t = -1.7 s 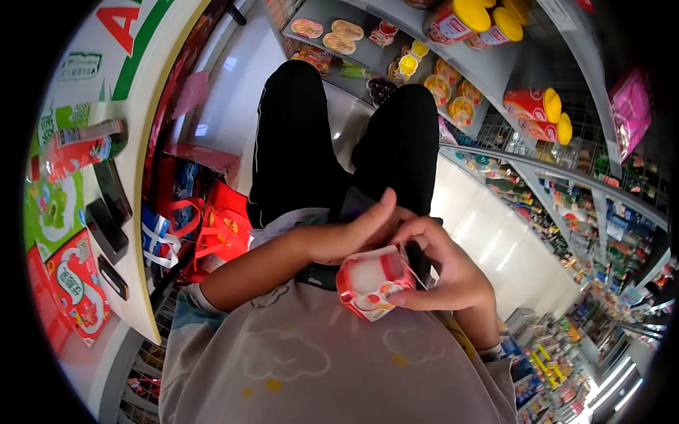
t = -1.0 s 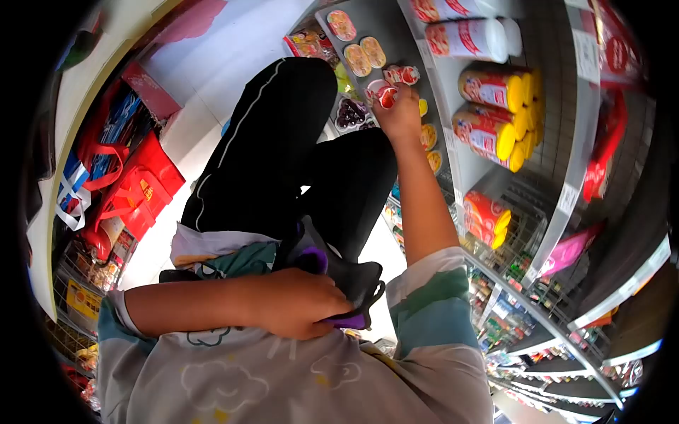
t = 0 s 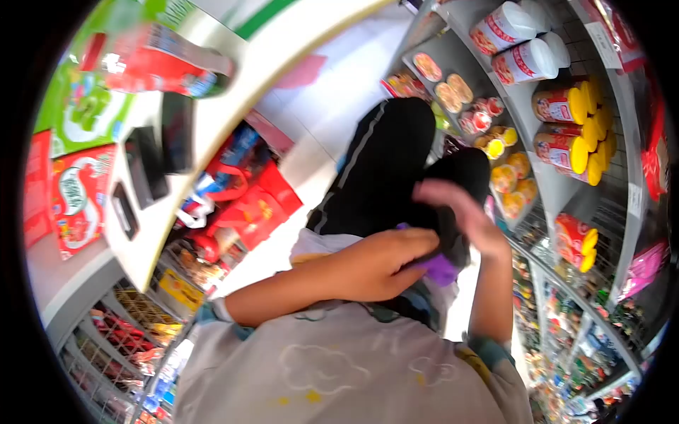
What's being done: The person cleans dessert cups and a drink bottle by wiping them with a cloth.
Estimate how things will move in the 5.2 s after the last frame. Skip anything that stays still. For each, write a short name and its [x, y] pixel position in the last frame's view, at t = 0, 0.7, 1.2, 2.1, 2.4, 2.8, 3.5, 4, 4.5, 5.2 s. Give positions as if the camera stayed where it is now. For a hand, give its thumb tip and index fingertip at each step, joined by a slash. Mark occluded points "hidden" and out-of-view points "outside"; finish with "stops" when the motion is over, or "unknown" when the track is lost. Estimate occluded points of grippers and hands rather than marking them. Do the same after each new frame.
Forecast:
purple and gray cloth: [435, 249] [448, 258] [457, 255] [455, 253] stops
left hand: [418, 273]/[439, 256] [182, 109]/[145, 95] [186, 104]/[144, 87] [188, 138]/[139, 106] [189, 147]/[140, 112] [189, 146]/[140, 112] [187, 147]/[145, 121] [179, 155]/[144, 130] [165, 169]/[142, 152] [164, 177]/[152, 164]
right hand: [446, 209]/[437, 190] [471, 245]/[448, 241] [486, 241]/[454, 234] [485, 238]/[453, 230] stops

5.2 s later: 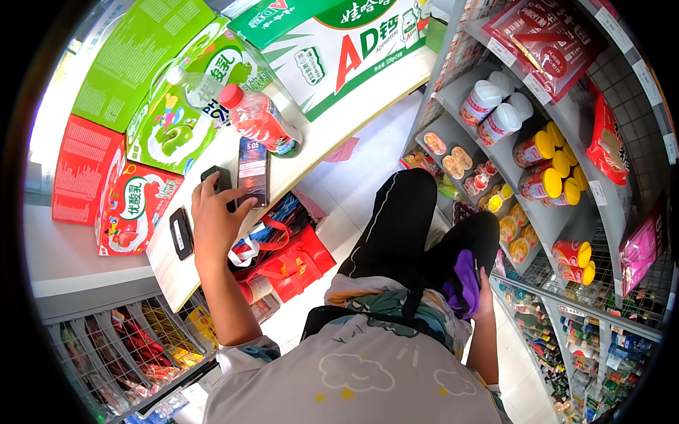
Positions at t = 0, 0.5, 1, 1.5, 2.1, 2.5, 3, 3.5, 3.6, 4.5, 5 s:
left hand: [250, 202]/[240, 192] [250, 197]/[242, 187] [252, 198]/[244, 189] [254, 178]/[230, 153] [268, 171]/[239, 141] [268, 171]/[240, 140] [268, 172]/[241, 140] [270, 167]/[242, 139] [270, 165]/[242, 139] [273, 169]/[239, 136] [285, 135]/[258, 123]

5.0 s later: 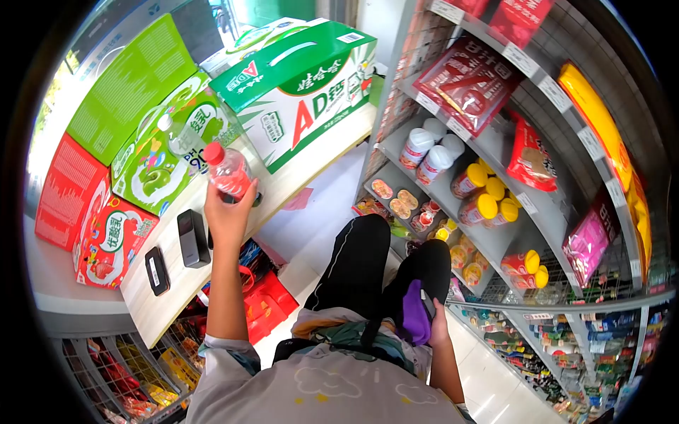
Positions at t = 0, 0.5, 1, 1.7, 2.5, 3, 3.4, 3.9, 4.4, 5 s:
purple and gray cloth: [417, 313] [359, 343] [447, 353] stops
red watermelon drink bottle: [230, 174] [327, 246] [410, 320] [410, 375] [391, 379] [393, 350] [392, 350] [395, 350] [398, 340] [495, 403]
red bottle cap: [213, 154] [307, 200] [448, 335] [452, 402] [441, 376] [436, 361] [434, 360] [439, 360] [464, 345] hidden
left hand: [254, 183]/[232, 173] [352, 273]/[345, 246] [405, 328]/[401, 297] [385, 389]/[420, 372] [362, 387]/[404, 380] [369, 370]/[400, 350] [370, 368]/[394, 350] [372, 368]/[404, 349] [377, 369]/[407, 347] [480, 408]/[534, 392]
right hand: [436, 298]/[416, 296] [371, 336]/[375, 327] [439, 328]/[452, 324] [437, 381]/[452, 377] [425, 387]/[431, 378] [415, 370]/[433, 349] [419, 365]/[432, 344] [434, 370]/[428, 360] [446, 350]/[447, 346] [402, 329]/[406, 323]

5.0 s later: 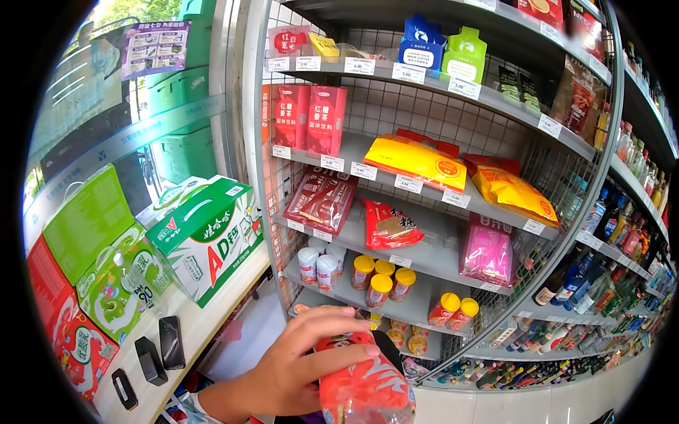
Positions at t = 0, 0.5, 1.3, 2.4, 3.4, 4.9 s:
red watermelon drink bottle: [363, 382] [330, 378] [269, 382] [318, 422] outside outside
left hand: [363, 395]/[374, 352] [333, 385]/[344, 397] [279, 383]/outside outside/[306, 384] outside outside
right hand: [347, 402]/[346, 395] [354, 405]/[353, 398] [358, 401]/[357, 394] [395, 392]/[396, 383] outside/[372, 419] outside/[377, 423]

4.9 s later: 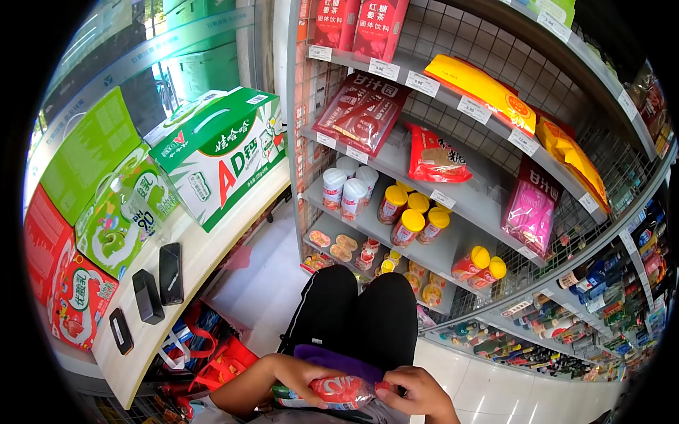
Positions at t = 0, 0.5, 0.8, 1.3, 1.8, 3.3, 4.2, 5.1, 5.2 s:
purple and gray cloth: [339, 361] [339, 361] [339, 361] [339, 361] [323, 363] [369, 287] [369, 297] [363, 304] [369, 300]
red watermelon drink bottle: [331, 392] [334, 385] [333, 393] [341, 379] [271, 305] [187, 228] stops
red bottle cap: [383, 389] [380, 380] [383, 397] [331, 339] [286, 276] [161, 200] stops
left hand: [322, 408]/[352, 387] [328, 406]/[352, 381] [326, 410]/[354, 388] [329, 400]/[345, 369] [282, 327]/[262, 290] [341, 302]/[337, 281] [351, 285]/[356, 282] [341, 281]/[349, 281] [340, 280]/[349, 277]
right hand: [378, 396]/[387, 391] [372, 382]/[384, 385] [374, 387]/[385, 388] [376, 372]/[381, 378] [340, 360]/[351, 348] [372, 280]/[370, 274] [384, 299]/[394, 280] [377, 306]/[370, 301] [387, 300]/[382, 293]

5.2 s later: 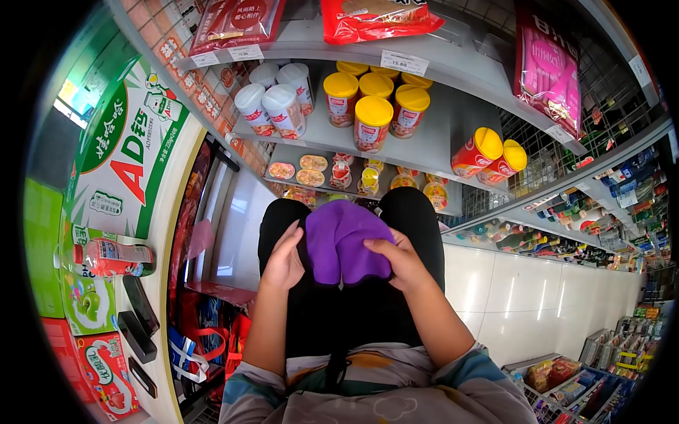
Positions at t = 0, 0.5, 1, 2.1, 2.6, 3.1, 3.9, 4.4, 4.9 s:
purple and gray cloth: [346, 244] [365, 231] [337, 239] [345, 238] [330, 242] [330, 244] [330, 288] [321, 244] [324, 246]
left hand: [299, 230]/[312, 219] [331, 274]/[336, 240] [277, 221]/[285, 203] [291, 238]/[295, 214] [283, 238]/[275, 207] [281, 238]/[269, 206] [254, 275]/[250, 219] [267, 245]/[265, 223] [287, 239]/[287, 232]
right hand: [368, 243]/[358, 232] [394, 222]/[381, 208] [391, 219]/[366, 218] [397, 221]/[376, 218] [382, 226]/[370, 215] [382, 228]/[370, 216] [419, 246]/[395, 264] [368, 234]/[368, 223] [367, 227]/[369, 231]

